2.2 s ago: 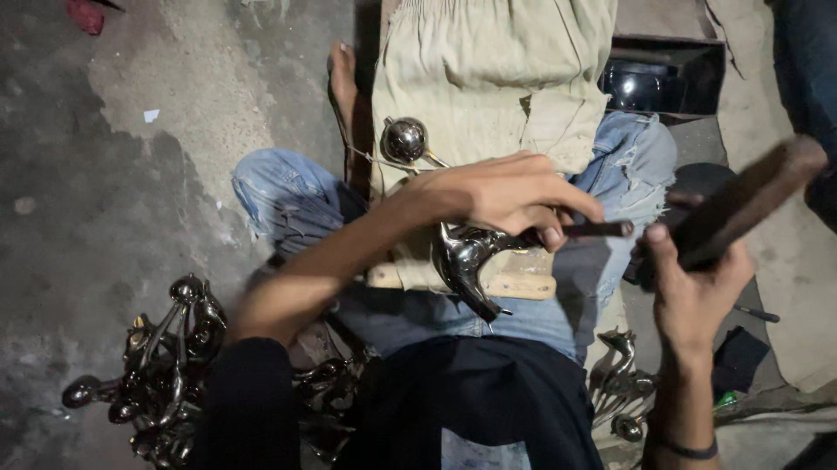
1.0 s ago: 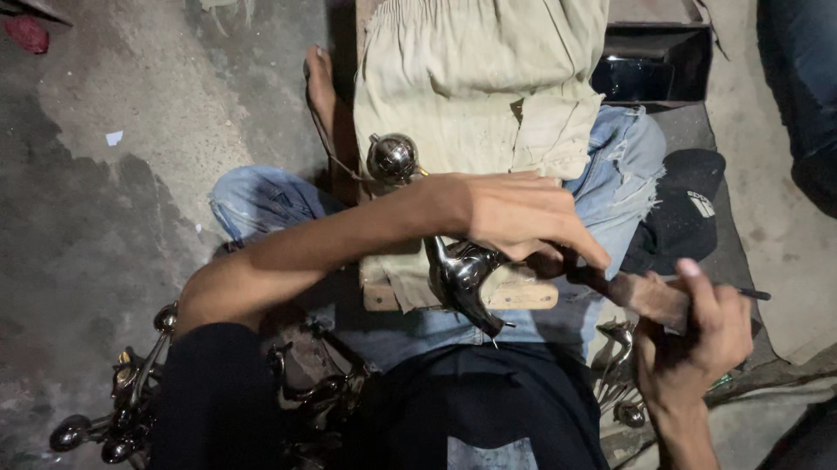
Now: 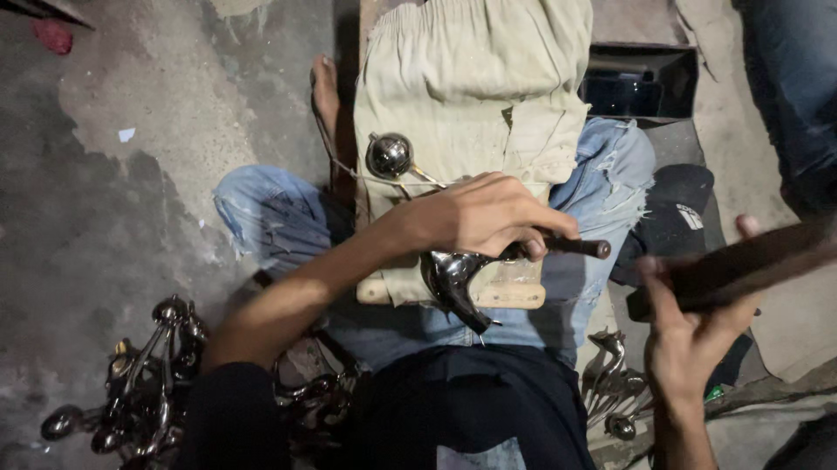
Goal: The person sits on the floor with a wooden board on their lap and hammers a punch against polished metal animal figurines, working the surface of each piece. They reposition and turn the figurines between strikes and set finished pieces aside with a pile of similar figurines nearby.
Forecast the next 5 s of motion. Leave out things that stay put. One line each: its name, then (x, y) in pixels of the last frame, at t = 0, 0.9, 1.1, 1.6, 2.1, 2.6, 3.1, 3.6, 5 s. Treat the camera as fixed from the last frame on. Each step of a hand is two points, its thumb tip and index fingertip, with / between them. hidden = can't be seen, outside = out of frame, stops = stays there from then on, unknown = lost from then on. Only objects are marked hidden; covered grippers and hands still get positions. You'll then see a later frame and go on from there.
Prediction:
wooden mallet stick: (739, 270) (647, 207) (625, 208) (610, 193) (679, 183) (754, 182) (670, 211) (640, 248) (685, 202)
metal punch: (569, 245) (552, 214) (543, 212) (526, 205) (540, 204) (557, 208) (563, 223) (547, 240) (518, 202)
left hand: (540, 243)/(577, 238) (513, 221)/(547, 207) (511, 225)/(544, 200) (511, 222)/(524, 199) (522, 224)/(536, 198) (523, 218)/(554, 192) (523, 229)/(554, 218) (522, 240)/(556, 233) (523, 219)/(522, 209)
right hand: (646, 272)/(676, 243) (658, 253)/(671, 183) (646, 238)/(663, 182) (652, 217)/(667, 151) (634, 223)/(664, 176) (674, 208)/(716, 172) (666, 247)/(691, 178) (656, 259)/(715, 207) (620, 214)/(634, 206)

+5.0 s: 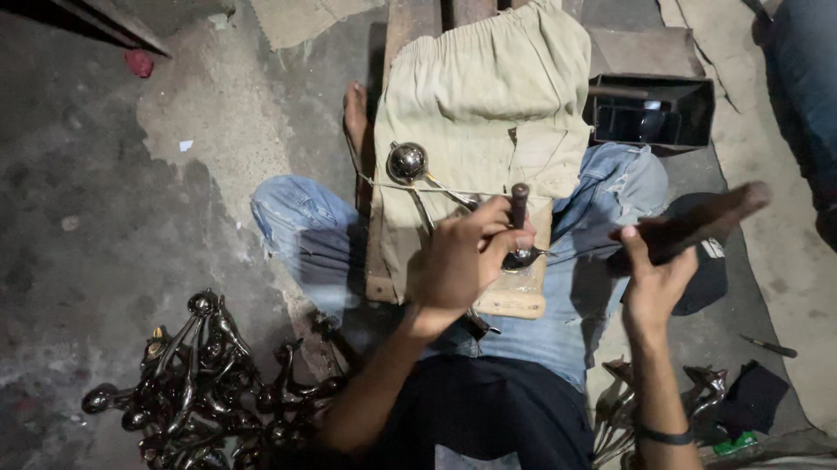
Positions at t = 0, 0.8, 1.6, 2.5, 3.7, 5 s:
wooden mallet stick: (693, 225) (612, 187) (644, 216) (722, 269) (639, 306) (688, 200)
metal punch: (519, 213) (530, 224) (541, 228) (568, 255) (563, 286) (514, 217)
left hand: (523, 228)/(523, 219) (528, 238)/(526, 226) (532, 241)/(544, 222) (515, 256)/(560, 247) (537, 281)/(562, 276) (514, 225)/(518, 221)
right hand: (629, 234)/(643, 227) (667, 208)/(639, 136) (685, 264)/(689, 193) (684, 290)/(687, 238) (638, 276)/(673, 253) (625, 216)/(651, 192)

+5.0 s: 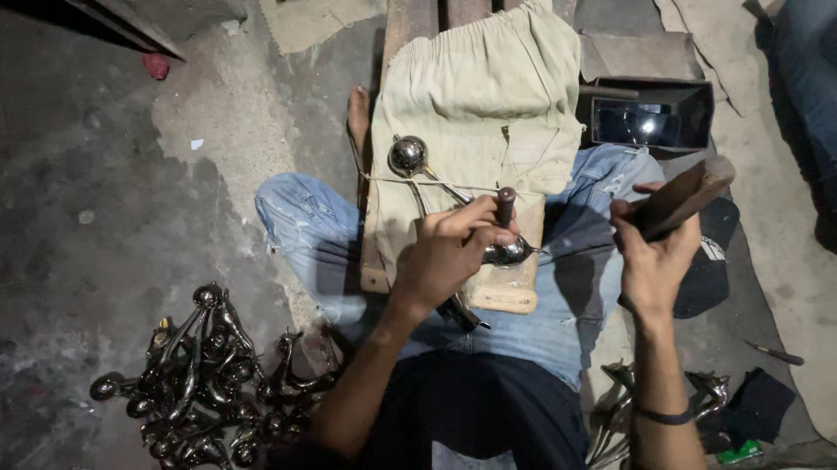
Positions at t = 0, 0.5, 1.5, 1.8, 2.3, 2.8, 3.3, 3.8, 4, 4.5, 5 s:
wooden mallet stick: (680, 200) (638, 190) (589, 201) (626, 138) (563, 179) (567, 184) (676, 215) (673, 210) (671, 221) (651, 220) (613, 208)
metal punch: (505, 213) (520, 221) (508, 229) (497, 226) (471, 239) (472, 249) (502, 182) (561, 213) (568, 225) (567, 225) (536, 203)
left hand: (505, 220)/(509, 217) (511, 226)/(511, 220) (508, 233)/(505, 220) (491, 232)/(498, 217) (487, 234)/(481, 227) (493, 246)/(494, 247) (508, 203)/(510, 194) (530, 228)/(566, 216) (541, 237)/(577, 224) (535, 234)/(570, 220) (522, 218)/(532, 206)
right hand: (618, 215)/(644, 191) (659, 217)/(663, 161) (659, 215)/(622, 163) (637, 199)/(598, 131) (627, 180)/(548, 134) (619, 178)/(555, 136) (612, 217)/(637, 203) (615, 227)/(639, 210) (630, 231)/(663, 203) (635, 248)/(658, 196) (624, 235)/(632, 188)

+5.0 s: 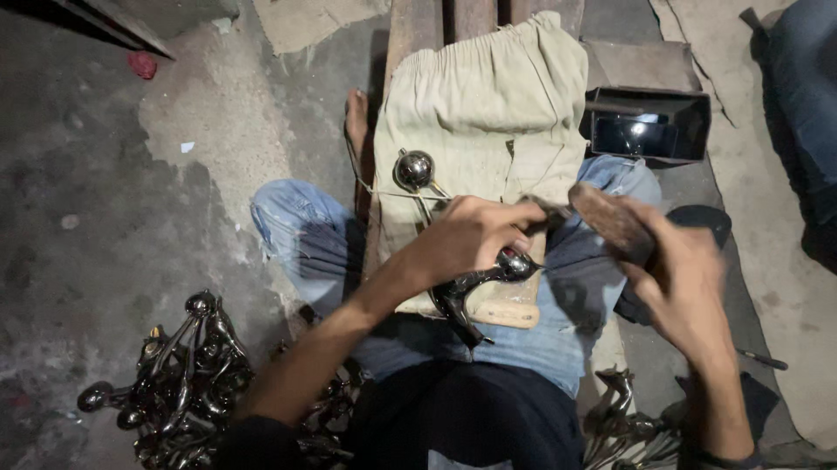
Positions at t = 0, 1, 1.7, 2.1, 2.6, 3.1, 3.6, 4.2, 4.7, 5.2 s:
wooden mallet stick: (615, 225) (563, 113) (497, 145) (518, 130) (582, 112) (597, 177) (595, 197) (636, 194) (649, 212) (614, 221)
metal punch: (539, 218) (477, 213) (482, 211) (496, 209) (512, 204) (531, 214) (536, 220) (546, 218) (554, 233) (541, 230)
left hand: (525, 233)/(534, 221) (499, 227)/(483, 222) (500, 230)/(490, 226) (508, 228)/(500, 218) (511, 227)/(513, 208) (525, 232)/(528, 219) (525, 234)/(538, 221) (525, 239)/(544, 216) (531, 258)/(547, 235) (523, 238)/(543, 231)
right hand: (625, 251)/(634, 205) (571, 150)/(582, 94) (567, 130)/(505, 109) (584, 129)/(522, 97) (607, 147)/(583, 82) (632, 178)/(606, 145) (625, 229)/(612, 161) (601, 228)/(622, 201) (648, 217)/(677, 171) (628, 253)/(629, 200)

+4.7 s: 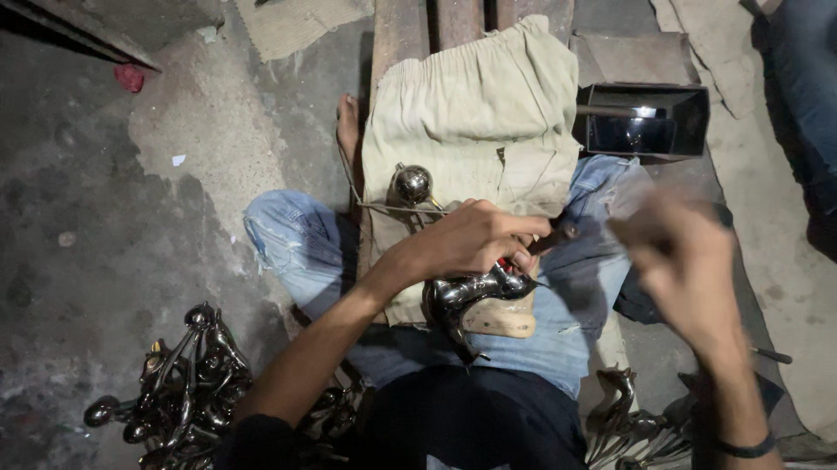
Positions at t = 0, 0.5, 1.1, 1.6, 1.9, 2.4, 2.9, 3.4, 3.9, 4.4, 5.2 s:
wooden mallet stick: (647, 219) (611, 228) hidden hidden hidden hidden hidden hidden hidden hidden hidden
metal punch: (549, 240) (536, 239) (385, 244) (384, 246) (360, 221) (392, 187) (395, 126) (373, 185) (362, 187) (335, 199) (275, 232)
polished metal deer figurine: (468, 289) (468, 289) (468, 289) (469, 288) (467, 283) (470, 299) (535, 246) (533, 192) (530, 188) (518, 211) (422, 306)
left hand: (527, 267)/(543, 243) (518, 247)/(538, 239) (410, 258)/(406, 247) (405, 258)/(406, 248) (399, 225)/(379, 208) (422, 196)/(395, 171) (407, 129)/(392, 120) (411, 191)/(389, 154) (406, 189)/(383, 170) (380, 194)/(352, 189) (341, 218)/(299, 215)
right hand: (646, 225)/(675, 178) (627, 260)/(626, 206) (597, 228)/(617, 198) (467, 363)/(467, 325) (456, 376)/(457, 328) (464, 390)/(459, 355) (623, 283)/(610, 259) (646, 187)/(616, 169) (627, 165)/(605, 157) (668, 201)/(643, 209) (466, 395)/(499, 321)

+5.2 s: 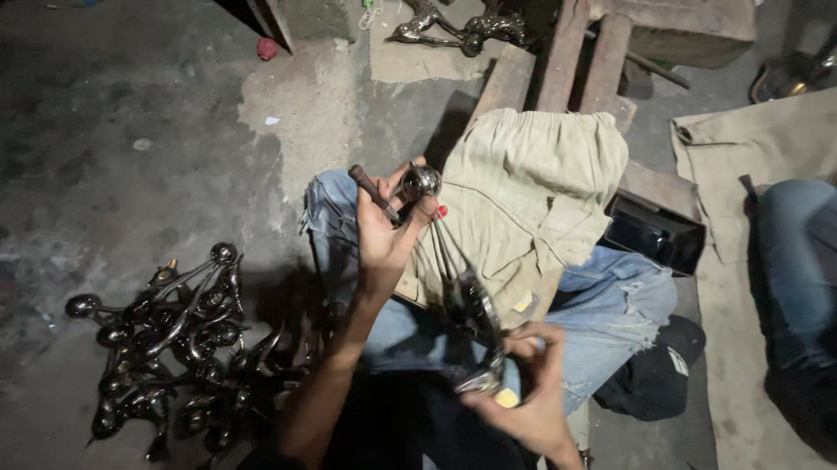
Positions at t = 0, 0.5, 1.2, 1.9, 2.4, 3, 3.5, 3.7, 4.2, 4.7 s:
metal punch: (375, 195) (264, 224) (199, 311) (252, 245) (353, 219) (376, 218) (363, 234) (350, 239) (420, 284) (473, 230)
polished metal deer figurine: (468, 294) (318, 294) (212, 300) hidden hidden hidden hidden hidden hidden hidden
polished metal deer figurine: outside outside outside outside outside outside (547, 256) (475, 267) (474, 283) (486, 282)
thin holding string: (497, 213) (497, 213) (497, 213) (497, 213) (497, 213) (497, 213) (497, 213) (497, 213) (507, 218) (519, 245)
left hand: (432, 203)/(396, 191) (335, 246)/(319, 205) (227, 316)/(194, 307) (279, 266)/(245, 253) (381, 232)/(368, 213) (403, 222)/(389, 213) (395, 229)/(381, 225) (384, 238)/(375, 229) (461, 312)/(447, 277) (530, 275)/(523, 236)
right hand: (468, 395)/(518, 337) (440, 388)/(451, 338) (467, 375)/(452, 310) (617, 358)/(640, 317) (594, 438)/(602, 439) (670, 424)/(653, 424) (522, 343)/(483, 308) (470, 352)/(434, 334) (563, 266)/(568, 255) (553, 279)/(568, 266)

